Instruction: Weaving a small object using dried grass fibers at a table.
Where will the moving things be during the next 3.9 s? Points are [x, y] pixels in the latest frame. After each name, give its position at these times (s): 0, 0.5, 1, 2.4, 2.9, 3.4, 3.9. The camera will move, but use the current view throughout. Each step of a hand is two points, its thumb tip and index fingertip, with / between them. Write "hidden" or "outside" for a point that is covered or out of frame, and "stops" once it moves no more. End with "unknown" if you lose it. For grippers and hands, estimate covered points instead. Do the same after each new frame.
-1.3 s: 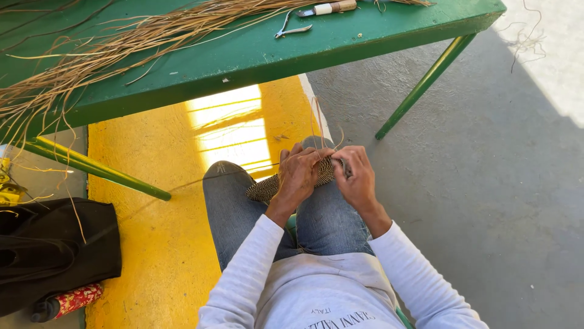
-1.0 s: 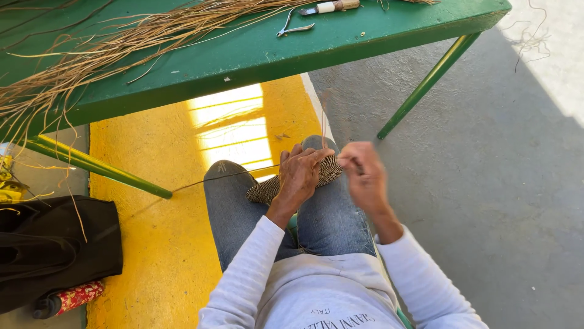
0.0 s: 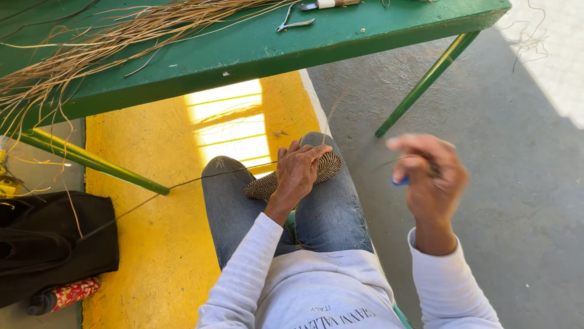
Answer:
thin tan grass strand: [339, 101] [445, 85] [373, 76] [322, 196] [338, 187] [344, 194] [342, 192]
blue-handled awl: [403, 180] [363, 164] [354, 149] hidden [355, 179] [355, 180] hidden
left hand: [320, 160]/[330, 148] [320, 160]/[330, 149] [321, 162]/[326, 151] [321, 163]/[318, 160] stops
right hand: [398, 153]/[394, 144] [345, 151]/[347, 149] [339, 111]/[340, 112] [332, 145]/[327, 131] [329, 144]/[328, 145] [325, 150]/[324, 149] [323, 156]/[323, 159]

